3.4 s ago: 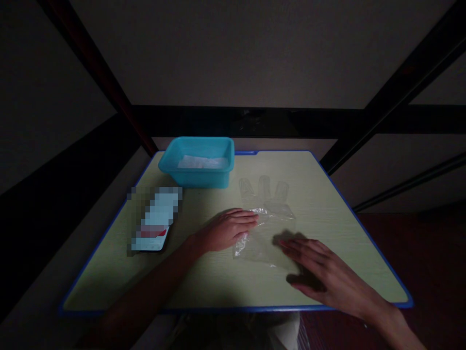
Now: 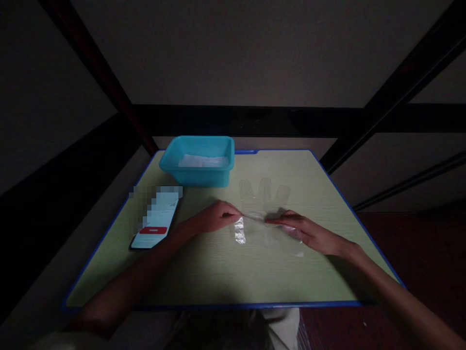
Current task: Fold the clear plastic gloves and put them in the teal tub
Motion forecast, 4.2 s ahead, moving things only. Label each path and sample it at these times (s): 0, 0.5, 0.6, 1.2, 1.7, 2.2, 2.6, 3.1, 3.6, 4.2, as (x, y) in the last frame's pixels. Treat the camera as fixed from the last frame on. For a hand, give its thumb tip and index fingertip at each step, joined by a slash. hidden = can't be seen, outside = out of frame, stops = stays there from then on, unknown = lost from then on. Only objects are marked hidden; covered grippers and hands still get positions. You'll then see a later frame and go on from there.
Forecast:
clear plastic glove: (264, 214) (264, 206) (264, 203) stops
left hand: (240, 218)/(242, 224) (242, 203)/(241, 211) (243, 203)/(242, 209) (247, 200)/(242, 203) (238, 209)/(235, 198) (240, 214)/(238, 198) (242, 214)/(240, 197) (239, 213)/(239, 194) (238, 211)/(240, 196) (269, 223)/(268, 204)
right hand: (283, 230)/(264, 223) (281, 213)/(271, 221) (280, 210)/(272, 217) (280, 206)/(284, 197) (295, 218)/(299, 203) (291, 217)/(295, 204) (291, 216)/(293, 204) (290, 215)/(289, 205) (300, 219)/(293, 208) (272, 231)/(268, 207)

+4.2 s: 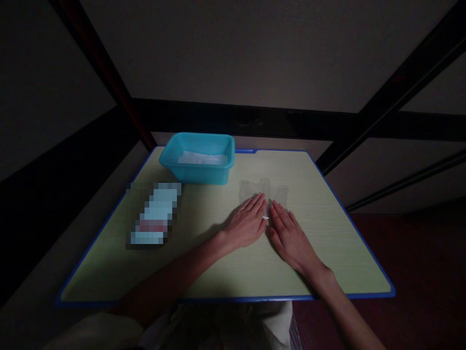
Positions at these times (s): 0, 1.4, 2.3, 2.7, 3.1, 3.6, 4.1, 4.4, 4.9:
clear plastic glove: (264, 198) (265, 200) (264, 200) (270, 204) (290, 224) (254, 233) (258, 223) (265, 217) (255, 223)
left hand: (267, 221)/(266, 203) (248, 220)/(255, 213) (248, 220)/(253, 216) (246, 212)/(250, 217) (252, 212)/(248, 212) unknown
right hand: (270, 228)/(267, 205) (296, 228)/(287, 217) (289, 219)/(281, 219) (299, 218)/(291, 219) (331, 219)/(330, 220) (279, 217)/(272, 200) (284, 210)/(276, 207) (302, 227)/(292, 221) (288, 253)/(281, 245)

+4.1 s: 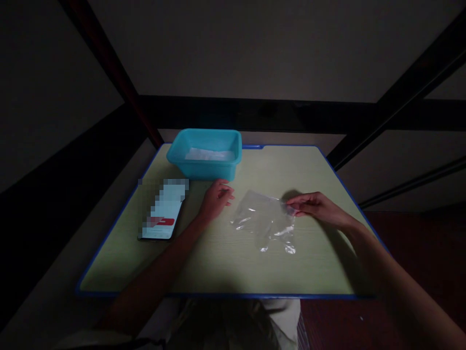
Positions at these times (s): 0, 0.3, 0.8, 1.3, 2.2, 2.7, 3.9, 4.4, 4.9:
clear plastic glove: (265, 220) (273, 214) (263, 220) (266, 219) (265, 220) (267, 218) (264, 215) stops
left hand: (233, 191)/(228, 185) (232, 193)/(230, 189) (241, 207)/(249, 206) (261, 223)/(266, 216) (254, 215)/(259, 211) (265, 234)/(274, 232) (266, 243)/(273, 240) (267, 248)/(269, 230) (260, 231)/(263, 230)
right hand: (292, 206)/(284, 204) (313, 224)/(301, 218) (297, 251)/(289, 242) (298, 235)/(283, 226) (282, 242)/(273, 206) (310, 258)/(304, 251) (294, 240)/(278, 233) (292, 240)/(284, 239) (288, 236)/(275, 226)

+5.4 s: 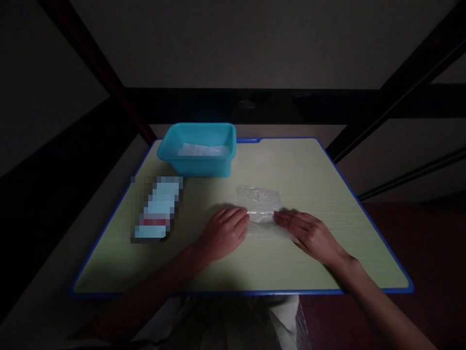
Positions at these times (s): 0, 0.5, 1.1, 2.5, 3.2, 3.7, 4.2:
left hand: (246, 225)/(251, 219) (244, 220)/(247, 221) (238, 220)/(240, 225) (244, 223)/(245, 223) (237, 211)/(237, 219) (236, 206)/(237, 210) (232, 207)/(231, 205)
right hand: (289, 230)/(273, 220) (288, 232)/(273, 221) (289, 231)/(273, 223) (285, 229)/(276, 225) (284, 212)/(288, 224) (276, 197)/(284, 208) (276, 199)/(281, 208)

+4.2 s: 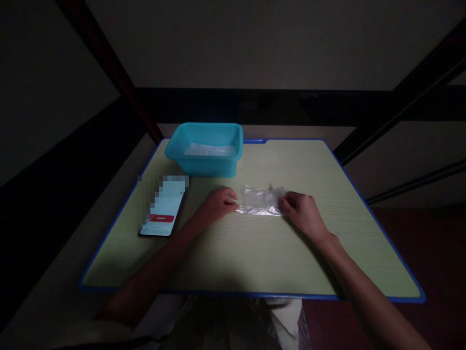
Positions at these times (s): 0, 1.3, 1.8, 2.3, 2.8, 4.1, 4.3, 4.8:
left hand: (237, 208)/(236, 205) (234, 210)/(237, 191) (237, 207)/(241, 191) (280, 225)/(270, 193) (280, 225)/(270, 194) (285, 239)/(283, 207) (285, 239)/(285, 209) (285, 238)/(280, 215)
right hand: (281, 200)/(286, 210) (287, 197)/(286, 189) (286, 201)/(283, 191) (286, 200)/(283, 191) (286, 199)/(285, 189) (286, 206)/(277, 193) (288, 205)/(278, 193) (271, 210)/(267, 188)

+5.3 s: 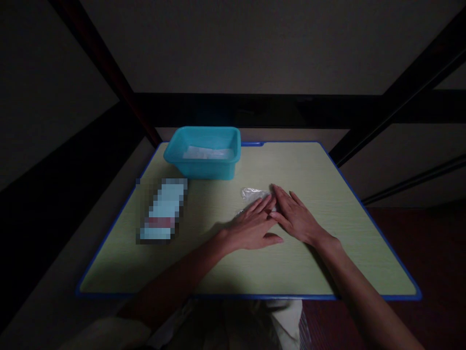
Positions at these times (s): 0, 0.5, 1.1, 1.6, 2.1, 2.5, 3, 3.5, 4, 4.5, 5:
clear plastic glove: (260, 198) (263, 200) (262, 203) (259, 204) (258, 202) (263, 203) (266, 207) (264, 211) stops
left hand: (283, 240)/(281, 213) (282, 229)/(268, 197) (270, 226)/(259, 199) (256, 224)/(246, 197) (246, 215)/(236, 193) (232, 201)/(232, 191) (230, 201)/(233, 194) (230, 204)/(236, 199) (240, 213)/(249, 215) (245, 224)/(255, 228) (249, 227)/(255, 228)
right hand: (269, 215)/(271, 185) (267, 213)/(266, 190) (266, 214)/(265, 193) (266, 213)/(265, 192) (269, 210)/(267, 190) (281, 184)/(275, 192) (293, 205)/(284, 207) (292, 219)/(280, 215) (289, 233)/(279, 227) (273, 239)/(269, 238) (275, 234)/(268, 237)

